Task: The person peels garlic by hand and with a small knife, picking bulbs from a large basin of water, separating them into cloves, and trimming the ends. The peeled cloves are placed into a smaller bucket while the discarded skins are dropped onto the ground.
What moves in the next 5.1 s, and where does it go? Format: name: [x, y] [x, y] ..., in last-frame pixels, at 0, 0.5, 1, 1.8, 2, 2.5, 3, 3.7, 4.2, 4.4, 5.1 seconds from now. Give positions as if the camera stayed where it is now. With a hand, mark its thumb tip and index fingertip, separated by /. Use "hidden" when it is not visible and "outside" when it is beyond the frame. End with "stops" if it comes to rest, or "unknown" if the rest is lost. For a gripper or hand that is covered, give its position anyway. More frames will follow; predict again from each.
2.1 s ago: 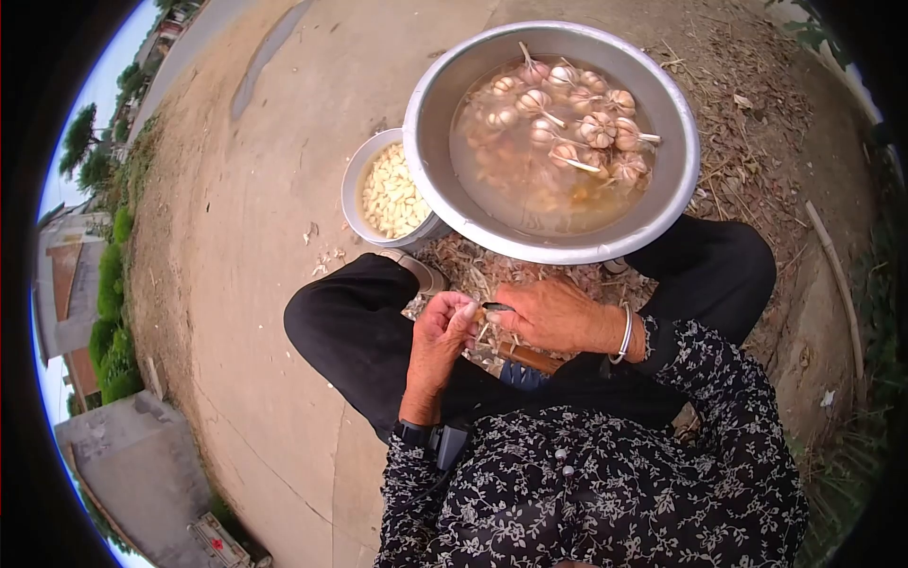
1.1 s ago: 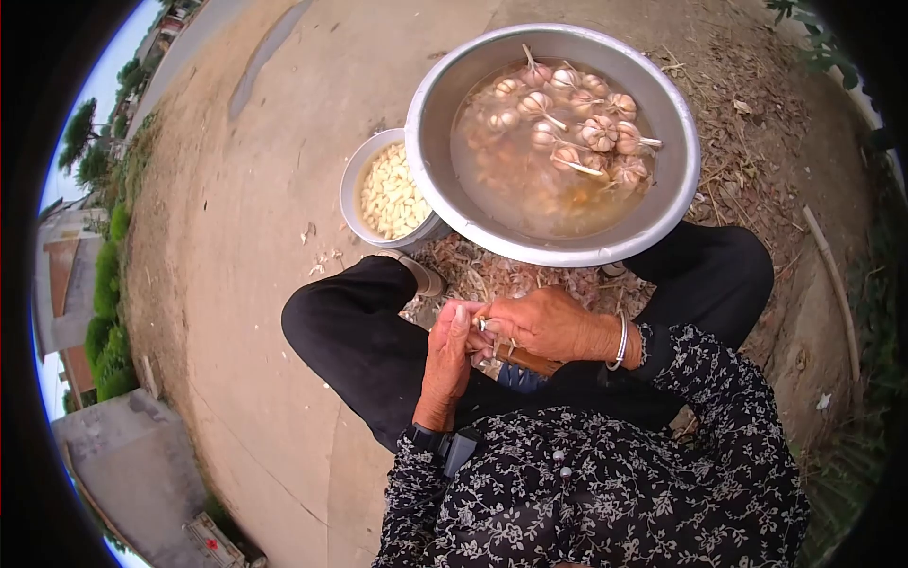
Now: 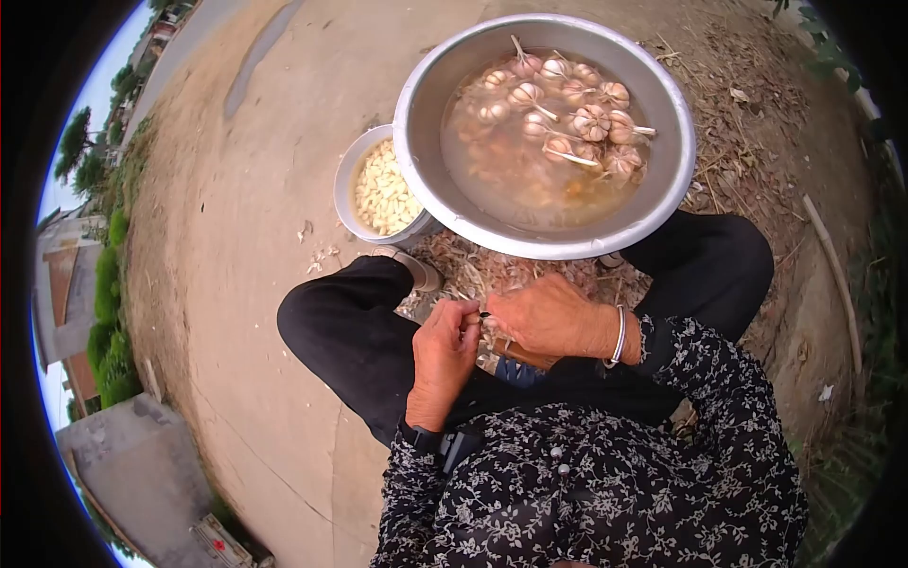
small metal knife: [485, 314] [494, 302] [486, 317] [490, 317] [490, 312] [511, 303] [491, 290] [469, 308] [361, 237] [424, 269] [454, 301]
garlic clove: [471, 317] [459, 317] [471, 320] [471, 316] [469, 319] [456, 322] [473, 317] [454, 336] [344, 236] hidden hidden
left hand: [469, 320]/[469, 306] [467, 321]/[464, 306] [451, 314]/[470, 307] [475, 314]/[474, 308] [473, 326]/[474, 310] [460, 329]/[459, 304] [477, 318]/[475, 319] [446, 333]/[442, 335] [421, 323]/[431, 315] [408, 328]/[420, 316] [465, 333]/[438, 305]
right hand: [501, 328]/[514, 314] [496, 314]/[514, 310] [494, 320]/[505, 324] [499, 319]/[510, 318] [500, 315]/[510, 328] [510, 317]/[527, 302] [483, 312]/[493, 310] [463, 326]/[463, 313] [365, 258]/[364, 229] [420, 285]/[435, 269] [457, 329]/[473, 313]

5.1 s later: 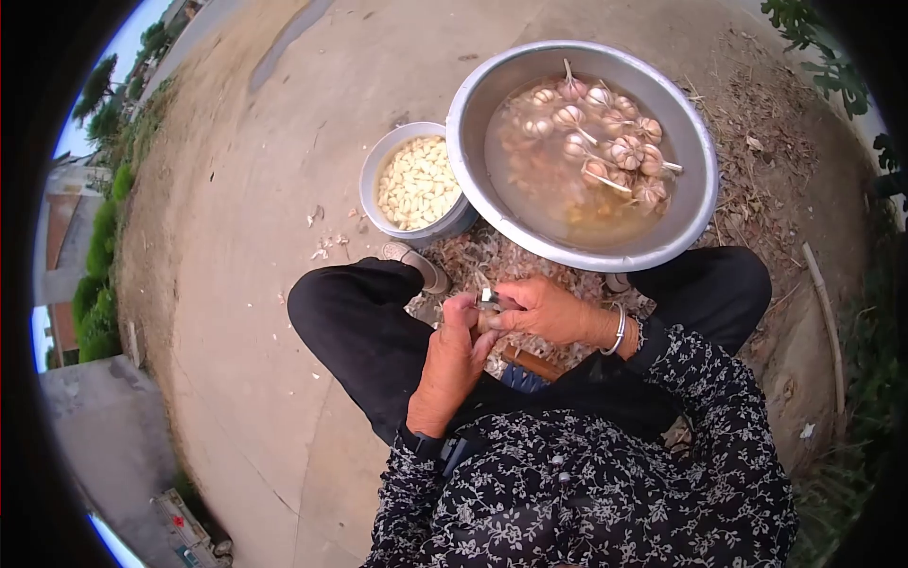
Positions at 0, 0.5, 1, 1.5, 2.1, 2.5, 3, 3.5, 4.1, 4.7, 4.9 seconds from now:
small metal knife: [490, 297] [504, 313] [502, 312] [502, 330] [514, 315] [516, 308] [512, 327] [526, 308] [511, 313] [523, 281] [532, 290]
garlic clove: [484, 319] [488, 318] [463, 324] [467, 332] [476, 307] [492, 321] [493, 329] [477, 311] [493, 317] [490, 327] [457, 290]
left hand: [494, 330]/[474, 299] [481, 317]/[490, 310] [479, 318]/[479, 310] [486, 331]/[484, 327] [462, 303]/[482, 300] [499, 327]/[495, 312] [493, 328]/[498, 324] [474, 306]/[486, 305] [480, 307]/[494, 307] [485, 318]/[495, 313] [447, 283]/[462, 277]
right hand: [491, 324]/[504, 312] [502, 334]/[497, 325] [514, 322]/[523, 315] [517, 333]/[527, 333] [525, 321]/[531, 318] [524, 316]/[540, 315] [526, 325]/[537, 339] [537, 310]/[548, 316] [522, 324]/[535, 316] [537, 298]/[549, 291] [547, 296]/[552, 283]

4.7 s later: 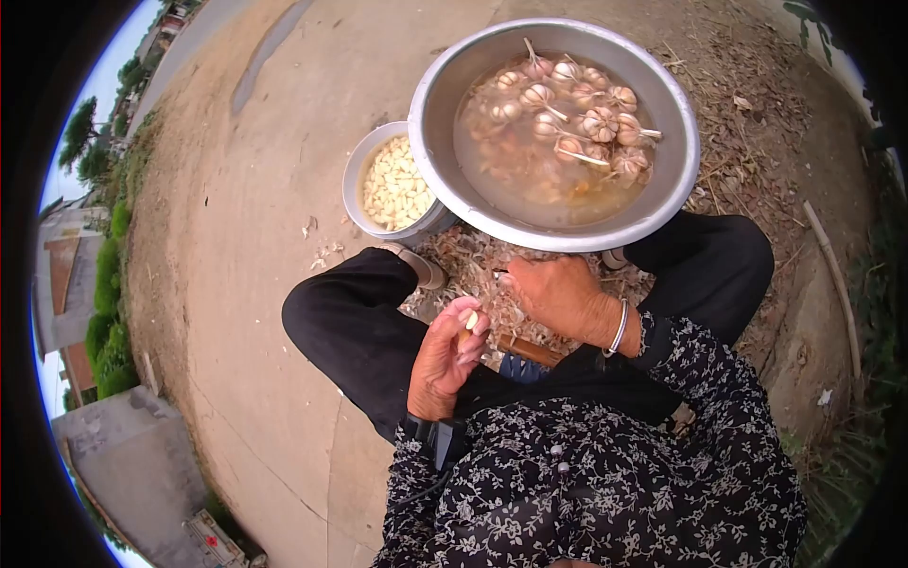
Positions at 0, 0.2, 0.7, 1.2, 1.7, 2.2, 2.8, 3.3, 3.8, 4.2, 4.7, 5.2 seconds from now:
small metal knife: [499, 271] [514, 279] [510, 295] [491, 290] [490, 297] [490, 322] [499, 315] [495, 309] [492, 303] [484, 317] [501, 292] [484, 310]
garlic clove: [471, 321] [432, 288] hidden hidden hidden hidden hidden hidden hidden hidden hidden hidden
garlic clove: hidden hidden [417, 266] [461, 301] [470, 307] [474, 324] [482, 321] [468, 309] [472, 305] [465, 301] [472, 322] [468, 317]
left hand: [464, 313]/[475, 306] [421, 282]/[436, 274] [418, 263]/[421, 248] [464, 302]/[465, 285] [474, 316]/[468, 302] [472, 334]/[472, 317] [479, 327]/[481, 313] [465, 305]/[474, 307] [466, 299]/[466, 307] [464, 297]/[461, 308] [462, 314]/[468, 315] [478, 319]/[464, 313]
right hand: [516, 287]/[528, 278] [529, 283]/[534, 269] [519, 304]/[535, 298] [496, 304]/[513, 291] [499, 309]/[515, 296] [501, 323]/[511, 321] [508, 315]/[517, 309] [501, 316]/[517, 318] [504, 319]/[516, 305] [495, 329]/[507, 314] [513, 303]/[522, 298] [497, 323]/[505, 309]

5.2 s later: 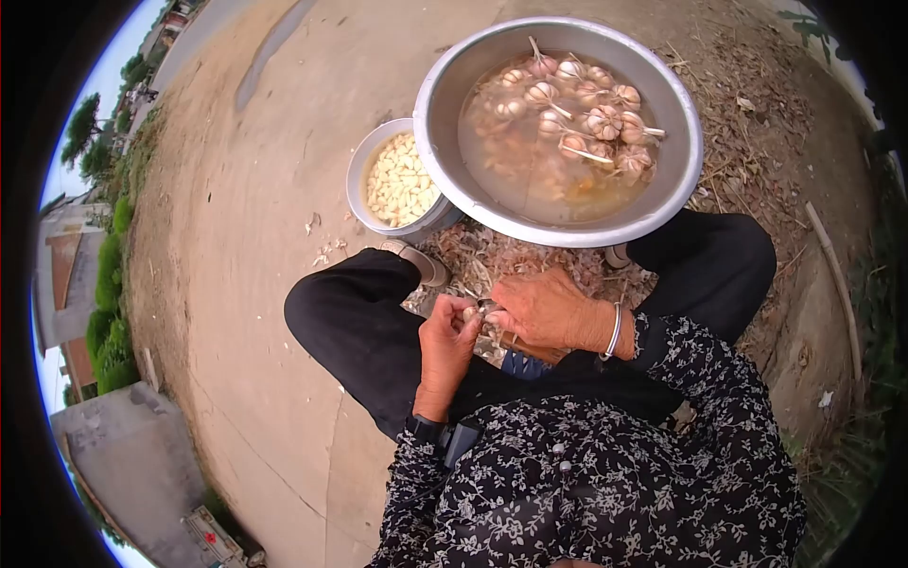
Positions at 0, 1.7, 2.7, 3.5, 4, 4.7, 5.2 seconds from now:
small metal knife: [487, 305] [549, 276] hidden [526, 229] [502, 245] [508, 261] [515, 260]
garlic bulb with long stem: [572, 145] [572, 145] [580, 160] [495, 256] [475, 272] [479, 280] [485, 278]
left hand: [481, 314]/[467, 309] [502, 280]/[506, 275] [577, 157]/[585, 150] [500, 269]/[483, 243] [475, 264]/[472, 261] [465, 274]/[469, 276] [468, 269]/[477, 274]
right hand: [500, 318]/[508, 304] [546, 287]/[545, 270] [572, 318]/[568, 307] [528, 239]/[498, 238] [486, 256]/[489, 255] [482, 276]/[483, 275] [488, 272]/[491, 274]

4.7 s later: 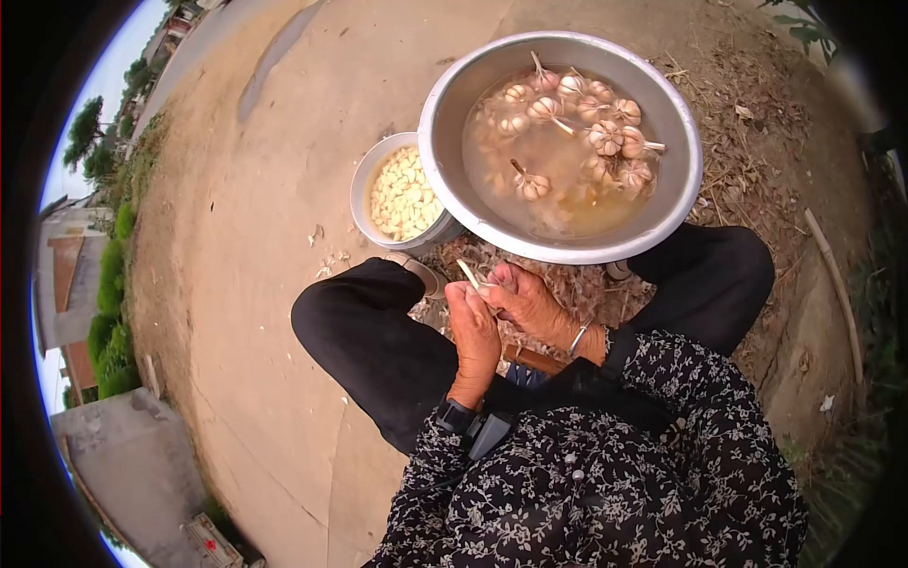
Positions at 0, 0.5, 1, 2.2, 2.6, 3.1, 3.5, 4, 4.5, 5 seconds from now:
small metal knife: [512, 277] [519, 275] [516, 273] [576, 179] [610, 154] [604, 162] [643, 151] [599, 175] [580, 172] [606, 164]
garlic bulb with long stem: [484, 295] [491, 292] [492, 287] [534, 185] [541, 189] [545, 193] [532, 188] [528, 196] [534, 192] [550, 187]
left hand: [470, 289]/[474, 291] [473, 284]/[481, 288] [458, 280]/[469, 292] [559, 183]/[545, 167] [546, 176]/[541, 168] [558, 168]/[540, 164] [527, 159]/[539, 153] [552, 179]/[549, 181] [556, 183]/[543, 170] [548, 160]/[559, 161]
right hand: [487, 292]/[488, 290] [493, 287]/[496, 289] [500, 271]/[489, 287] [556, 177]/[557, 175] [583, 157]/[584, 170] [582, 166]/[583, 178] [620, 152]/[607, 167] [563, 190]/[563, 180] [562, 178]/[560, 181] [584, 178]/[584, 199]

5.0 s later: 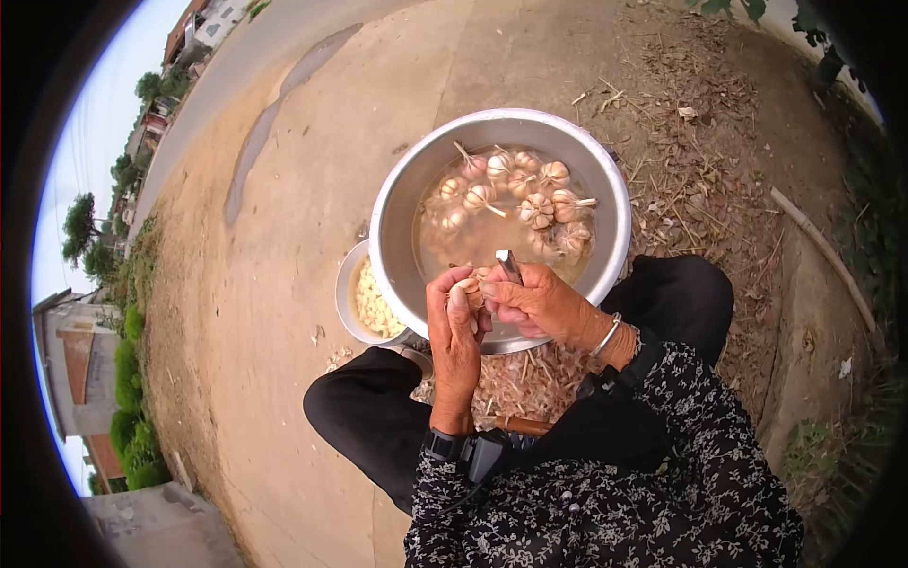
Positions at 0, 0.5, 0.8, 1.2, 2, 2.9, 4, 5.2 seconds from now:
small metal knife: [509, 266] [511, 288] [520, 259] [519, 255] [460, 380] [460, 383] [458, 403] [470, 387]
garlic bulb with long stem: [478, 288] [474, 303] [485, 296] [477, 310] [433, 412] [440, 406] [445, 414] [453, 404]
left hand: [450, 285]/[469, 274] [462, 297]/[463, 293] [472, 294]/[477, 294] [467, 290]/[478, 288] [421, 387]/[431, 385] [434, 380]/[437, 386] [434, 384]/[449, 389] [439, 388]/[447, 386]
right hand: [491, 286]/[496, 303] [485, 325]/[498, 303] [499, 284]/[499, 290] [495, 277]/[498, 279] [467, 400]/[486, 380] [474, 396]/[489, 381] [475, 410]/[485, 399] [480, 398]/[495, 387]

